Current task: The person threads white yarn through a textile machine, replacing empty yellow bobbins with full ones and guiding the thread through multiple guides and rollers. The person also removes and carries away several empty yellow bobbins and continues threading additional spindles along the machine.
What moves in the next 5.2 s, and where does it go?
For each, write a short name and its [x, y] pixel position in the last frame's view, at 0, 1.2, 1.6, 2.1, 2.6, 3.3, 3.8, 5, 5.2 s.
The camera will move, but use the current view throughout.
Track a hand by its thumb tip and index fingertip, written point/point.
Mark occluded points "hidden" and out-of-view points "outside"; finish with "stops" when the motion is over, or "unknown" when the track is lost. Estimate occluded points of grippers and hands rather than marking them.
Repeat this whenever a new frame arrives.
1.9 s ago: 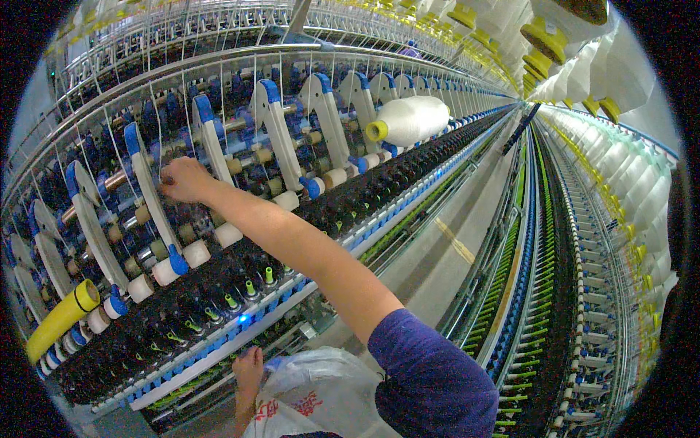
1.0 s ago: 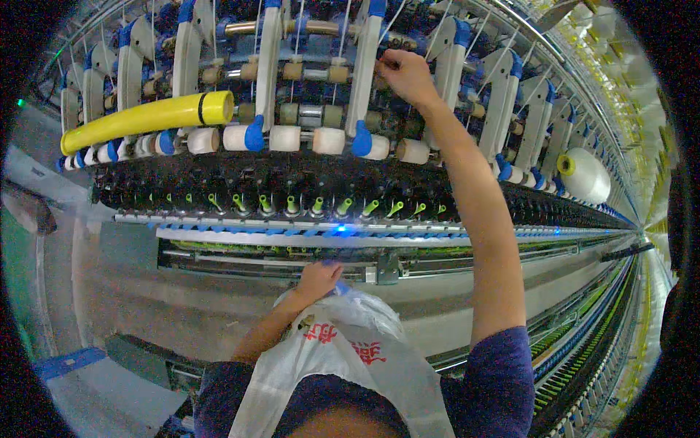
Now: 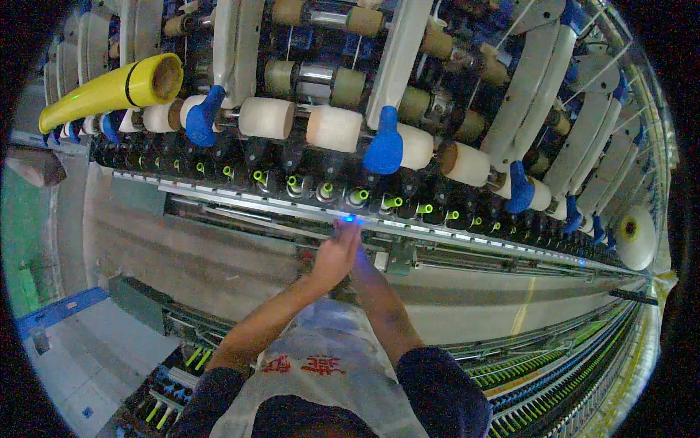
green spindle tube with white yarn: [357, 198] [323, 268] [307, 280] [318, 290] [302, 271] [263, 264] [209, 262] [224, 245] [232, 232]
left hand: [355, 242]/[354, 224] [327, 312]/[314, 214] [311, 326]/[300, 218] [318, 335]/[315, 228] [305, 282]/[302, 261] [273, 267]/[273, 252] [225, 260]/[220, 254] [228, 227]/[230, 224] [235, 222]/[234, 217]
right hand: [339, 227]/[339, 222] [460, 125]/[448, 87] [438, 101]/[428, 70] [349, 292]/[342, 275] [431, 225]/[429, 222] [424, 236]/[420, 241] [451, 234]/[451, 230] [359, 211]/[361, 197] [358, 210]/[362, 195]

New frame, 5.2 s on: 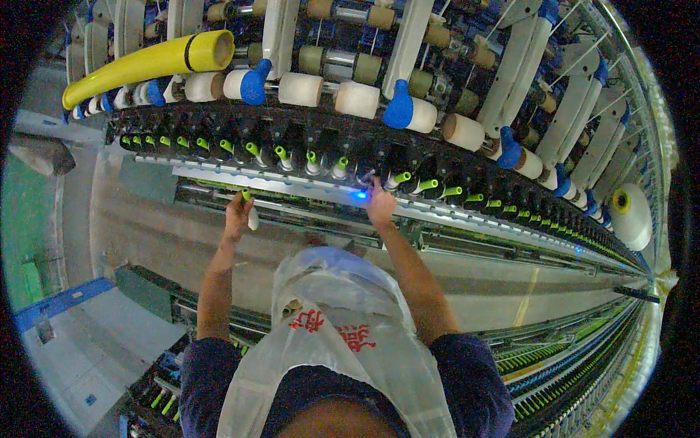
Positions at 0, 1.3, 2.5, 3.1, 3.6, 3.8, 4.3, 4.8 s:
green spindle tube with white yarn: [249, 209] [251, 197] [326, 163] hidden hidden hidden hidden hidden
left hand: [253, 200]/[251, 195] [254, 194]/[248, 183] [354, 214]/[352, 215] [401, 161]/[400, 147] [410, 146]/[407, 138] [407, 160]/[404, 152] [383, 144]/[372, 126] [589, 109]/[588, 107]
right hand: [367, 192]/[371, 177] [376, 191]/[373, 184] [424, 147]/[414, 152] [469, 127]/[474, 103] [451, 86]/[455, 67] [446, 177]/[456, 181] [377, 375]/[382, 369] [422, 351]/[436, 346]

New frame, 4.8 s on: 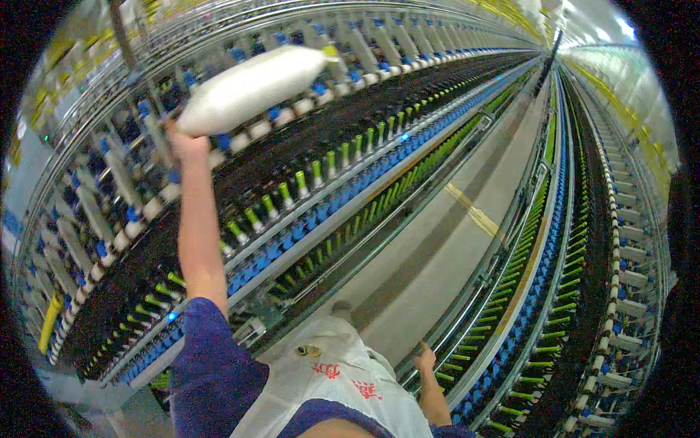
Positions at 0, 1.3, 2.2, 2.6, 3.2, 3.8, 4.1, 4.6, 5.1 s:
full white roving bobbin with yellow core: [254, 90] [464, 92] [469, 60] [486, 82] [475, 64] [454, 56] [445, 48] [447, 40] [453, 19]
empty yellow bobbin: hidden hidden outside outside [442, 11] [293, 91] [351, 62] [343, 65] [343, 65]
left hand: [168, 118]/[179, 111] [380, 44]/[378, 39] outside outside outside [288, 96]/[278, 78] [356, 70]/[352, 60] [471, 47]/[470, 47] [510, 51]/[509, 51]
right hand: [411, 358]/[421, 342] [462, 139]/[467, 132] [471, 100]/[473, 93] [467, 94]/[470, 87] [463, 90]/[466, 83] [458, 105]/[458, 96] [457, 99]/[455, 90] [462, 82]/[465, 72] [457, 64]/[452, 58]

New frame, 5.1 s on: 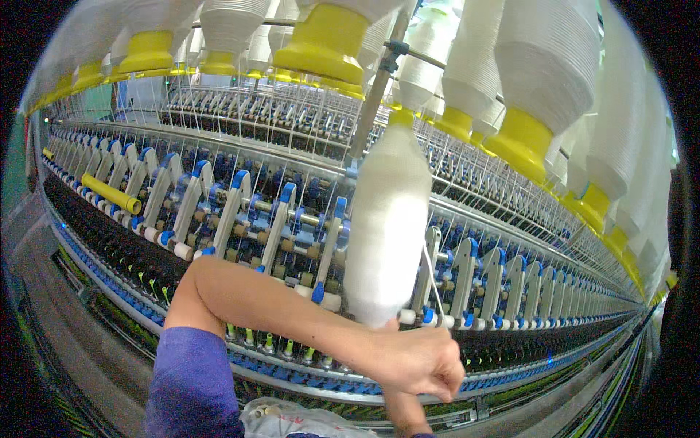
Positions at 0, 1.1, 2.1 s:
left hand: [445, 394]/[447, 389] [439, 54]/[436, 50] [367, 216]/[374, 224]
right hand: [352, 326]/[362, 309] [387, 145]/[388, 144] [376, 199]/[376, 201]

